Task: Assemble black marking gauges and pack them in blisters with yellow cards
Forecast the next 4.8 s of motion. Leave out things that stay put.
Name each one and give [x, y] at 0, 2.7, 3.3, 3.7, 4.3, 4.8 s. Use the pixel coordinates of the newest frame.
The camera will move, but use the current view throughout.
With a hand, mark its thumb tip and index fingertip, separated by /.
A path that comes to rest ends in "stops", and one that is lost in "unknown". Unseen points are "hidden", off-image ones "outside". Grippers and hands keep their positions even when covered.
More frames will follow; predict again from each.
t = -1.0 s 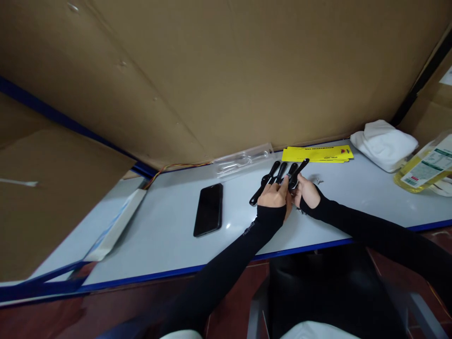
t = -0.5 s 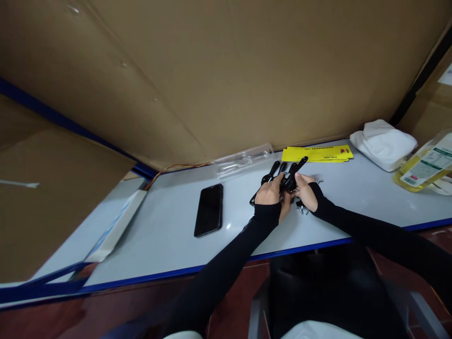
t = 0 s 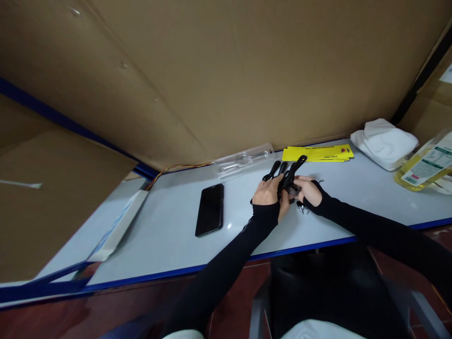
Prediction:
black marking gauge body: [267, 179] [261, 180] [258, 175] [265, 174] [281, 171] [282, 170]
small steel blade: hidden [302, 191] [302, 191] [302, 191] [299, 188] [302, 167]
left hand: [281, 190]/[282, 175] [259, 184]/[258, 183] [254, 178]/[253, 177] unknown
right hand: [287, 176]/[290, 179] [320, 158]/[325, 153] [300, 192]/[298, 184] [300, 195]/[300, 188] [296, 190]/[300, 186] [298, 163]/[299, 162]

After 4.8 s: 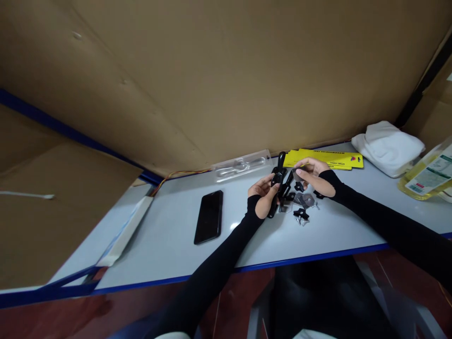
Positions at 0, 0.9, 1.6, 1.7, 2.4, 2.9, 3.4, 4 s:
black marking gauge body: [278, 179] [265, 183] [282, 176] [286, 178] [282, 188] [276, 189] [273, 188] [268, 186]
small steel blade: [299, 175] [281, 190] [289, 178] [290, 179] [284, 187] [280, 188] [277, 186] [269, 183]
left hand: [283, 184]/[276, 178] [270, 179]/[262, 182] [268, 190]/[280, 185] [275, 191]/[286, 195] [289, 192]/[286, 194] [282, 185]/[281, 187] [282, 184]/[280, 193] [269, 176]/[267, 181]
right hand: [293, 172]/[296, 169] [278, 190]/[293, 182] [288, 175]/[296, 176] [288, 177]/[293, 178] [286, 187]/[279, 177] [287, 187]/[276, 178] [286, 186]/[275, 179] [305, 177]/[300, 176]

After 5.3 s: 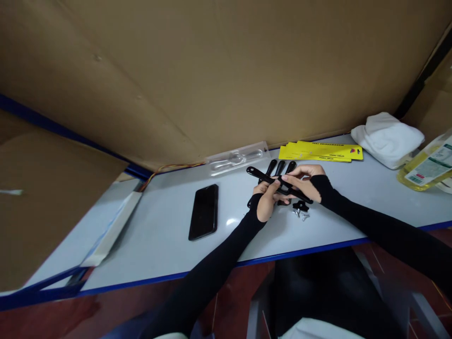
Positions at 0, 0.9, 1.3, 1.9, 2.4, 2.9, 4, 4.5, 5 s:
small silver screw: hidden hidden hidden hidden hidden hidden [317, 179] [290, 184] [287, 191]
left hand: [285, 179]/[282, 181] [282, 176]/[282, 173] [283, 177]/[282, 176] [286, 177]/[281, 177] [285, 177]/[283, 180] [284, 176]/[282, 179] [276, 172]/[276, 175] [283, 178]/[284, 179] [290, 182]/[289, 183]
right hand: [281, 176]/[287, 179] [284, 181]/[283, 180] [284, 180]/[285, 182] [282, 180]/[285, 182] [282, 180]/[285, 183] [284, 177]/[284, 179] [319, 181]/[321, 182] [291, 185]/[290, 182] [280, 195]/[292, 191]

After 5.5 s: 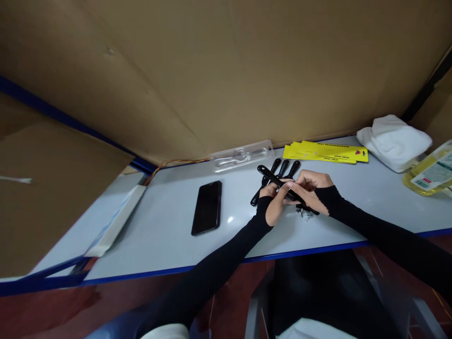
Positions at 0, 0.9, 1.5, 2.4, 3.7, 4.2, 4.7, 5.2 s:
left hand: [294, 181]/[294, 182] [285, 179]/[288, 177] [286, 179]/[288, 177] [285, 179]/[289, 175] [282, 178]/[284, 168] stops
right hand: [286, 185]/[300, 193] [294, 194]/[291, 188] [299, 193]/[288, 182] [288, 199]/[295, 188] [289, 196]/[290, 182] [290, 196]/[286, 184] [291, 197]/[288, 189] [290, 200]/[296, 200]

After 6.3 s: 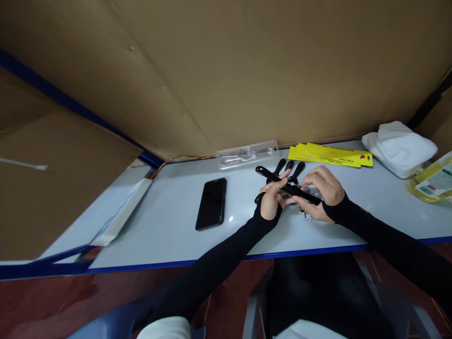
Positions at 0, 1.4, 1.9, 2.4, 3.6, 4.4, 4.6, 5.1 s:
black marking gauge body: [289, 186] [293, 186] [303, 182] [310, 173] [299, 192] [293, 208] [293, 207] [290, 211]
clear plastic blister: [248, 154] [248, 154] [242, 155] [277, 159] [297, 190] [290, 212] [289, 210] [285, 214]
yellow backing card: [340, 155] [340, 155] [340, 155] [340, 155] hidden [337, 138] [330, 144] [334, 139]
right hand: [296, 194]/[299, 189] [293, 179]/[295, 182] [296, 174]/[300, 181] [305, 164]/[304, 168] unknown

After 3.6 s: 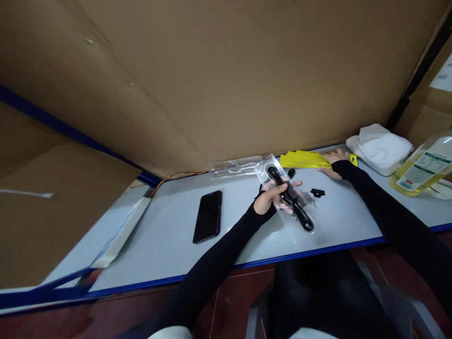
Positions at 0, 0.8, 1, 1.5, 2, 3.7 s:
black marking gauge body: [289, 197] [284, 213] [283, 212] [281, 215] stops
clear plastic blister: [287, 195] [281, 217] [281, 215] [276, 219] stops
yellow backing card: hidden [322, 143] [316, 149] [320, 144] [303, 163] hidden
left hand: [288, 187]/[292, 178] [293, 207]/[295, 198] [293, 205]/[294, 195] [291, 211]/[294, 199] stops

